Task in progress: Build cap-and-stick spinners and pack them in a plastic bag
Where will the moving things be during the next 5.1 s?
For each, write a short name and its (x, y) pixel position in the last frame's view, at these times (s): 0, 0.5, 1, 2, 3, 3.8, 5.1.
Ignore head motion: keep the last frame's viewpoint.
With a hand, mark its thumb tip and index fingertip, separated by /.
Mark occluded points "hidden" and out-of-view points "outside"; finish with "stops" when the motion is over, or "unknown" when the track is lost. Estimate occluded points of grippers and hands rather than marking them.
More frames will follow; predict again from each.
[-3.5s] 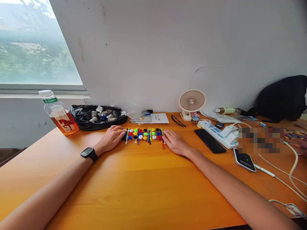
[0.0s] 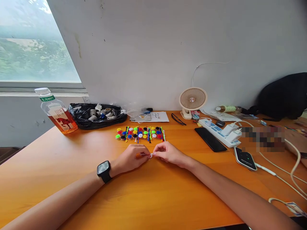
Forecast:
left hand: (150, 156)/(150, 158) (151, 157)/(151, 159) (150, 160)/(151, 158) (151, 159)/(152, 160) (139, 139)/(141, 139) (125, 130)/(125, 129) (125, 133)/(126, 128)
right hand: (151, 155)/(153, 157) (153, 155)/(154, 157) (152, 155)/(155, 157) (152, 156)/(155, 158) (157, 136)/(172, 152) (160, 138)/(169, 149) (159, 139)/(169, 149)

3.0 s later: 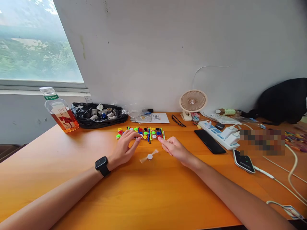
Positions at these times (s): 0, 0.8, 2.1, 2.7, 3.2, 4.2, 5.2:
white plastic stick: (149, 157) (149, 157) (149, 157) (149, 157) (149, 157) (149, 157) (162, 160)
left hand: (140, 139)/(142, 140) (126, 130)/(126, 129) (126, 133)/(126, 128) (121, 131)/(120, 129) (121, 132)/(123, 132) (128, 134)/(132, 128) (127, 133)/(130, 131)
right hand: (157, 136)/(172, 152) (160, 139)/(169, 150) (159, 140)/(168, 150) (159, 140)/(168, 150) (159, 140)/(168, 151) (157, 144)/(165, 154) (156, 157)/(163, 162)

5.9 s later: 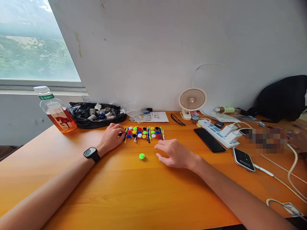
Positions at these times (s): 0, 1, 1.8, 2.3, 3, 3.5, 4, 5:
green plastic cap: (141, 156) (141, 156) (146, 154) (149, 153) (150, 152) (150, 154) (150, 155) (144, 155)
green plastic stick: hidden (147, 146) (151, 154) (148, 153) (150, 149) (150, 152) (153, 154) (144, 155)
left hand: (125, 133)/(126, 134) (145, 149)/(148, 147) (147, 156)/(151, 158) (150, 156)/(150, 155) (151, 156)/(154, 149) (149, 156)/(150, 156) (151, 161)/(151, 157) (140, 140)/(144, 139)
right hand: (159, 155)/(158, 153) (164, 146)/(168, 149) (159, 145)/(159, 143) (151, 151)/(150, 153) (153, 148)/(153, 146) (151, 151)/(153, 149) (154, 147)/(155, 148) (160, 135)/(163, 146)

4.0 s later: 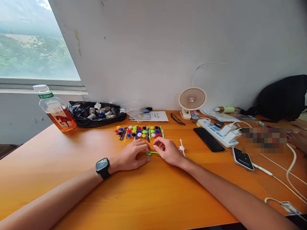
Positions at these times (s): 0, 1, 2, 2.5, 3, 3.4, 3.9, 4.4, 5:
green plastic stick: (152, 153) (143, 154) (148, 150) (148, 150) (150, 149) (149, 151) stops
left hand: (150, 159)/(150, 155) (139, 139)/(143, 138) (149, 152)/(151, 152) (149, 154)/(146, 153) (145, 146)/(147, 142) (129, 127)/(130, 128) (122, 129)/(124, 127) (124, 130)/(124, 129) (118, 126)/(121, 130)
right hand: (153, 146)/(154, 147) (159, 134)/(162, 145) (151, 152)/(149, 151) (150, 152)/(151, 153) (153, 140)/(153, 145) (159, 134)/(159, 142) (158, 136)/(160, 144) (157, 136)/(161, 146) (157, 137)/(160, 146)

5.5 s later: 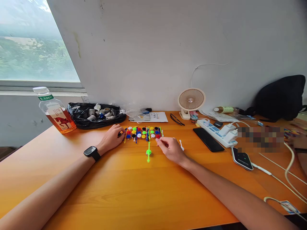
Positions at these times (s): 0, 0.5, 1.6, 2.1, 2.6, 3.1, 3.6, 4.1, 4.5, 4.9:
green plastic cap: (149, 152) (149, 152) (149, 152) (149, 152) (157, 154) (174, 151) (178, 150) (182, 149) stops
green plastic stick: (149, 152) (149, 152) (149, 152) (149, 152) (154, 157) (173, 151) (183, 148) stops
blue plastic cap: hidden (115, 123) (117, 132) hidden hidden hidden hidden (143, 153) (140, 152) (137, 150)
blue plastic stick: hidden hidden (121, 130) (119, 128) (119, 129) (118, 123) (151, 146) (149, 152) (153, 147) (149, 145)
left hand: (125, 133)/(125, 134) (118, 122)/(117, 125) (125, 133)/(126, 131) (121, 128)/(121, 128) (123, 129)/(121, 131) (118, 125)/(120, 126) (148, 150)/(152, 149) (153, 158)/(147, 155) (154, 163)/(150, 156) (138, 153)/(141, 151)
right hand: (156, 139)/(160, 149) (155, 140)/(161, 150) (155, 142)/(161, 151) (155, 144)/(155, 147) (159, 157)/(156, 158) (179, 153)/(175, 154) (158, 144)/(158, 140) (149, 153)/(152, 151) (152, 148)/(154, 147) (154, 146)/(153, 144)

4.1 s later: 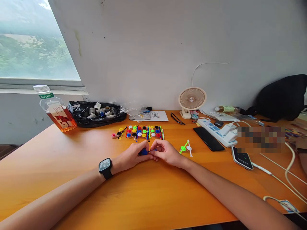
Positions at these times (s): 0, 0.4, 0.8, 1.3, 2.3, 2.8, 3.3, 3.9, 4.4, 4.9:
blue plastic cap: (143, 152) (140, 150) (137, 149) (150, 153) stops
blue plastic stick: (149, 151) (154, 146) (150, 144) (152, 141) (150, 150) (150, 151) (148, 152) (145, 152) (146, 154) (148, 152)
left hand: (153, 157)/(148, 153) (154, 161)/(151, 155) (138, 151)/(141, 150) (149, 153)/(152, 154) (148, 155)/(146, 155) (147, 156)/(145, 155) (147, 155)/(146, 154) (147, 154)/(148, 153) (144, 158)/(146, 157) (144, 150)/(146, 144)
right hand: (149, 152)/(152, 150) (152, 147)/(155, 146) (155, 145)/(154, 143) (156, 142)/(153, 141) (150, 153)/(150, 153) (150, 153)/(151, 154) (151, 148)/(152, 150) (150, 150)/(152, 151) (150, 151)/(153, 152) (154, 141)/(154, 143)

